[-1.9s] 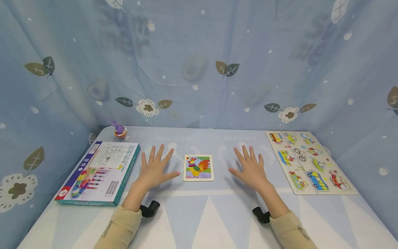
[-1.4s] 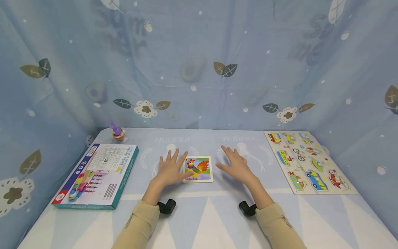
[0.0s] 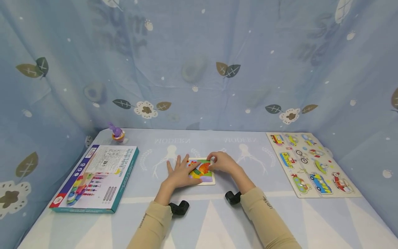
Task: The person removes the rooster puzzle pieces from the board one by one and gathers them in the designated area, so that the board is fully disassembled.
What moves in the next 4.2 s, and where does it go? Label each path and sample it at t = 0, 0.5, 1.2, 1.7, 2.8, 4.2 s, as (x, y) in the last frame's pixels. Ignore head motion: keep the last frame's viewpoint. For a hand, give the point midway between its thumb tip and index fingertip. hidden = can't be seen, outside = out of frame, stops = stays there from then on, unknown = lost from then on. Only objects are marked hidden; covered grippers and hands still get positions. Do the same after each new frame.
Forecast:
green and orange rooster tail puzzle piece: (206, 163) (207, 163) (208, 162) (212, 160) (231, 156) (255, 157)
right hand: (205, 166) (206, 166) (205, 164) (210, 158) (232, 154) (257, 155)

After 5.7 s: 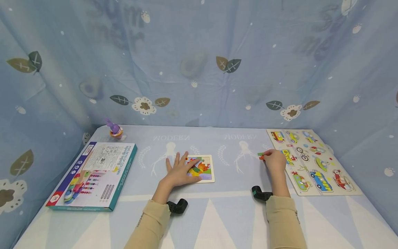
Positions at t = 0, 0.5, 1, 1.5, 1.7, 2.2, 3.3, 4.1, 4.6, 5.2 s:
right hand: (263, 156) (263, 157) (262, 155) (260, 151) (259, 151) (251, 149) (229, 149) (214, 152) (208, 156) (201, 162)

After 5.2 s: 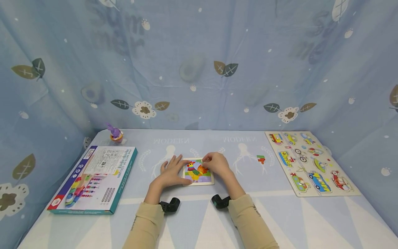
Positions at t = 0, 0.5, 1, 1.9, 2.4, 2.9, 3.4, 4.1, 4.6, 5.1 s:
light blue and green puzzle piece with red spots: (198, 163) (198, 163) (199, 163) (201, 161) (205, 159) (218, 157) (230, 154) (239, 153) (246, 151) (253, 150)
right hand: (201, 164) (200, 164) (199, 163) (201, 159) (207, 157) (220, 155) (233, 152) (242, 151) (250, 151) (257, 150)

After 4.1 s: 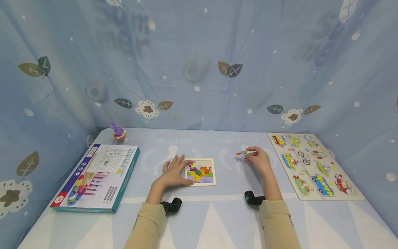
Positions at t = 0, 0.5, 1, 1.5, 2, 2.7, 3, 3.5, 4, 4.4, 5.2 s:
light blue and green puzzle piece with red spots: (241, 154) (249, 153) (257, 152) (254, 160) stops
right hand: (245, 153) (253, 152) (260, 151) (258, 157) (257, 158) (257, 156) (255, 155) (249, 154) (244, 155) (239, 155) (230, 155)

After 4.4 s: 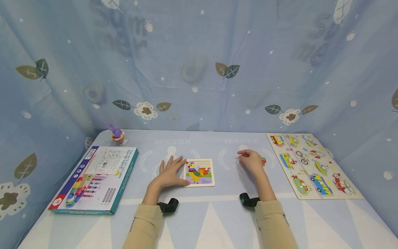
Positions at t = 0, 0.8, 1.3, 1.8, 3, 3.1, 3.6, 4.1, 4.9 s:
right hand: (238, 156) (228, 155) (224, 156) (218, 157) (200, 160) (199, 161) (191, 168) stops

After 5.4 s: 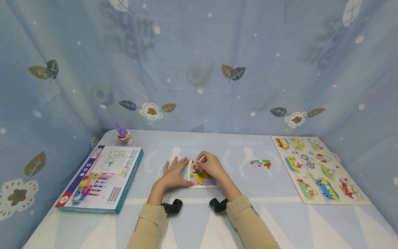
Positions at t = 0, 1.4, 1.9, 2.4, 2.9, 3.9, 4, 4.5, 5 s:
purple rooster head puzzle piece: (198, 165) (227, 160) (234, 159) (242, 157) (247, 158) (245, 163) (245, 163) (245, 164) hidden
right hand: (195, 163) (227, 158) (235, 157) (243, 154) (249, 156) (248, 161) (248, 161) (247, 160) (236, 158)

